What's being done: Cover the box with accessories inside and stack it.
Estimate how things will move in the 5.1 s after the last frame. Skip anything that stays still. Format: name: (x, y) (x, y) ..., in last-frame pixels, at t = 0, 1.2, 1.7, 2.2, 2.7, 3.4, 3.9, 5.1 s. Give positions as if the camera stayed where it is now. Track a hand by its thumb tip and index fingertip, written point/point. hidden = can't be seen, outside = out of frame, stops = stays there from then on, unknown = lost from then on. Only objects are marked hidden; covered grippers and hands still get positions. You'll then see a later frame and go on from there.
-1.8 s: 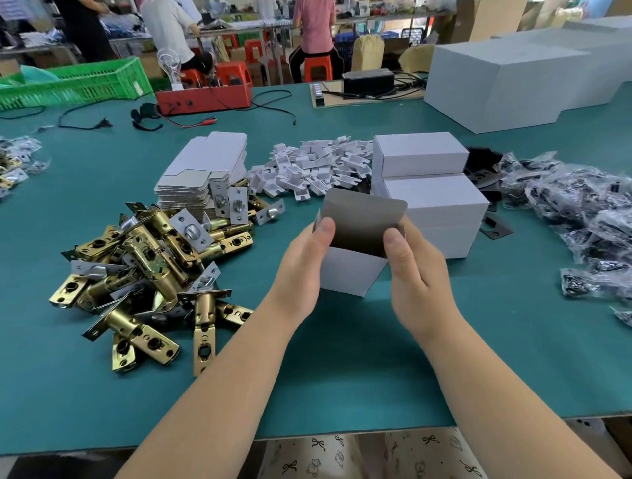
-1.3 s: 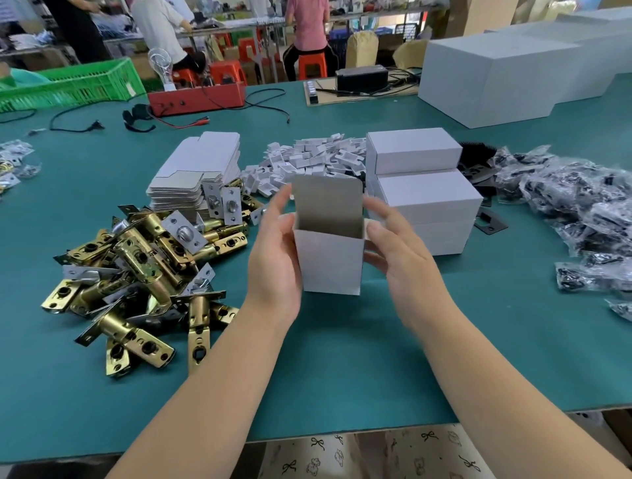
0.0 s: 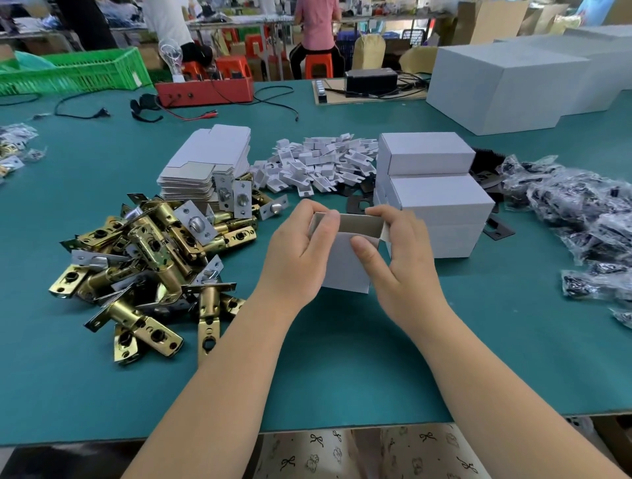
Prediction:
small white cardboard box: (348, 255) (360, 241) (352, 246) (353, 248) (364, 248) (359, 250) (358, 263) (359, 243)
brass door latch: (242, 201) (242, 201) hidden hidden hidden (310, 133) (376, 181) (362, 214)
left hand: (332, 208)/(338, 224) (312, 192)/(318, 195) (257, 195)/(245, 181) (270, 196)/(267, 177) (304, 224)/(287, 228) (306, 87)/(295, 58) (381, 140)/(373, 103) (304, 204)/(306, 186)
right hand: (355, 234)/(363, 209) (364, 228)/(379, 209) (356, 234)/(367, 216) (359, 229)/(371, 209) (376, 224)/(381, 213) (359, 237)/(387, 197) (350, 239)/(390, 194) (353, 244)/(379, 212)

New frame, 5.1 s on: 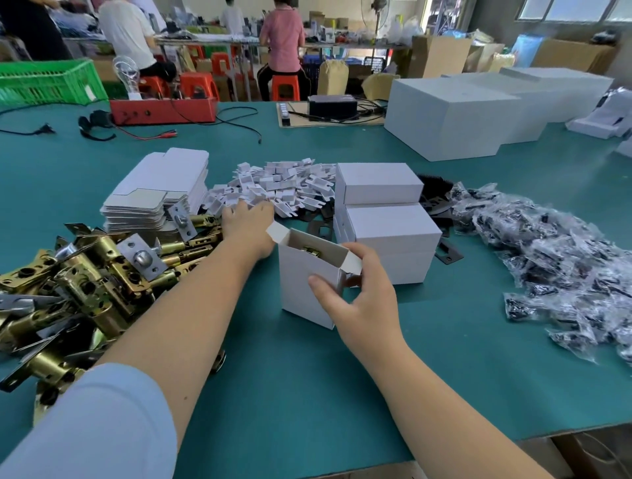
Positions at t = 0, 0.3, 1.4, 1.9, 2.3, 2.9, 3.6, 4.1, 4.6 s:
small white cardboard box: (312, 279) (310, 278) (314, 294) (340, 278) (336, 277) (324, 281) (335, 287) stops
black strike plate: hidden hidden hidden hidden hidden (291, 198) (333, 224) (345, 210) (332, 245)
left hand: (264, 230)/(267, 211) (260, 218)/(266, 211) (336, 244)/(334, 227) (320, 250)/(315, 220) unknown
right hand: (308, 279)/(331, 248) (307, 275)/(328, 246) (306, 274)/(330, 250) (342, 274)/(356, 244) (341, 273)/(353, 245) (332, 275)/(341, 255) (384, 227)/(382, 200) (354, 197)/(345, 213) (330, 240)/(310, 225)

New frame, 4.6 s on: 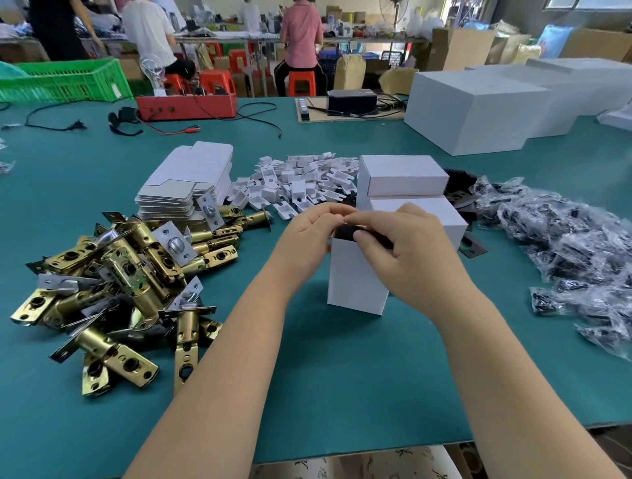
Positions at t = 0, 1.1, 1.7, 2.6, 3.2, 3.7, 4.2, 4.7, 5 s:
small bag of screws: hidden hidden hidden hidden (408, 207) (366, 238) hidden hidden hidden
left hand: (336, 219)/(361, 216) (349, 232)/(371, 230) (347, 239)/(371, 233) (350, 268)/(381, 248) (351, 232)/(376, 240) (349, 231)/(370, 237) (351, 226)/(374, 235) (336, 218)/(349, 205) (343, 230)/(358, 213)
right hand: (356, 229)/(337, 215) (462, 240)/(466, 235) (472, 233)/(502, 240) (505, 235)/(516, 215) (405, 190)/(414, 167) (379, 228)/(366, 229) (354, 222)/(356, 251) (375, 259)/(377, 230) (380, 232)/(371, 214)

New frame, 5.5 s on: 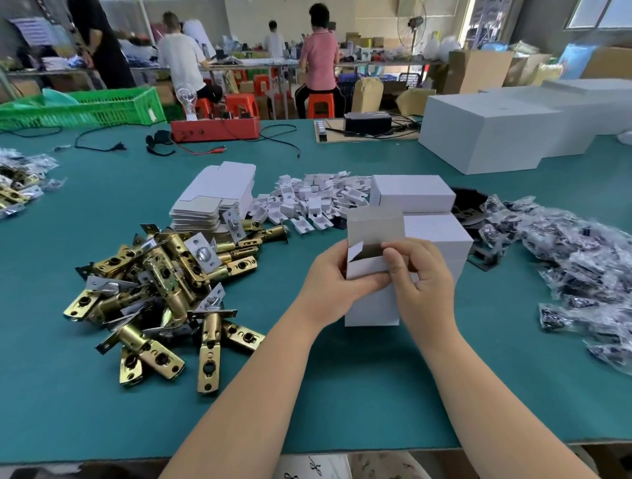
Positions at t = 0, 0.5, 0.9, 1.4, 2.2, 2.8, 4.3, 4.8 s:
small white cardboard box: (373, 281) (364, 280) (361, 276) (360, 277) (361, 281) (361, 281) (362, 283) (361, 287)
left hand: (389, 277)/(381, 244) (381, 278)/(378, 243) (377, 279)/(369, 240) (372, 279)/(366, 240) (354, 256)/(365, 246) (356, 240)/(369, 232) (360, 264)/(369, 241) (355, 268)/(370, 245)
right hand: (388, 250)/(382, 246) (378, 262)/(386, 235) (375, 264)/(387, 235) (375, 265)/(387, 232) (394, 252)/(384, 237) (387, 247)/(382, 234) (375, 261)/(379, 238) (376, 263)/(369, 244)

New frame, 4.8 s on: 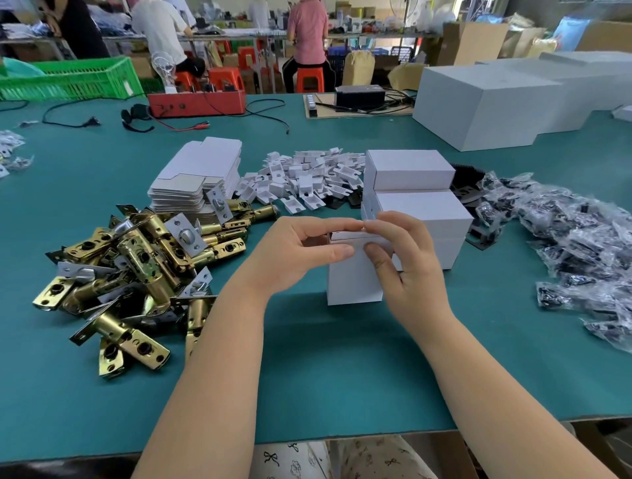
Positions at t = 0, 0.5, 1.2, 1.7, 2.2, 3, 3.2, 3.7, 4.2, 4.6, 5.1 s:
small white cardboard box: (357, 269) (355, 267) (335, 222) (420, 182) (428, 193) (427, 194) (427, 193) (418, 189) stops
stack of closed white boxes: (416, 201) (416, 201) (416, 201) (416, 201) (420, 235) (418, 233) (418, 233) (409, 226) stops
flat white box blank: (201, 161) (201, 161) (201, 161) (201, 161) (201, 161) (201, 161) (201, 161) (201, 161) (201, 161) (201, 156) (265, 141)
left hand: (351, 250)/(367, 224) (345, 257)/(355, 238) (319, 208)/(314, 199) (415, 195)/(393, 165) (386, 213)/(376, 183) (397, 263)/(371, 224) (394, 261)/(371, 226) (387, 250)/(365, 229) (260, 181)/(239, 153) (215, 180)/(218, 182) (235, 139)/(246, 161)
right hand: (372, 244)/(364, 223) (374, 250)/(354, 232) (336, 281)/(383, 208) (453, 209)/(475, 184) (466, 210)/(465, 191) (471, 222)/(447, 213) (462, 215)/(444, 212) (442, 207)/(437, 203) (456, 220)/(470, 205) (406, 236)/(402, 223) (364, 250)/(358, 239)

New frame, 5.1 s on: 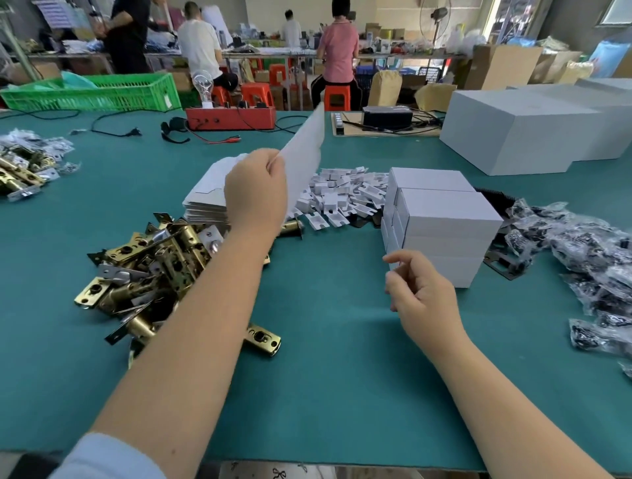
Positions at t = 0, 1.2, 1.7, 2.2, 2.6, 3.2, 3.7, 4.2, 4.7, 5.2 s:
flat white box blank: (299, 163) (324, 245) (341, 254) (328, 247) (331, 257) (342, 258) (351, 269) (356, 287) (356, 293) (345, 283)
left hand: (269, 158)/(278, 179) (366, 270)/(339, 234) (355, 245)/(377, 270) (315, 219)/(363, 240) (353, 238)/(360, 245) (346, 240)/(350, 242) (346, 243)/(346, 263) (344, 247)/(348, 272) (330, 233)/(327, 273) (323, 223)/(345, 242)
right hand: (388, 272)/(382, 262) (340, 280)/(351, 243) (334, 286)/(342, 244) (330, 297)/(339, 254) (370, 268)/(363, 243) (375, 280)/(360, 240) (375, 253)/(373, 281) (388, 254)/(393, 283) (389, 251)/(390, 283) (367, 263)/(352, 273)

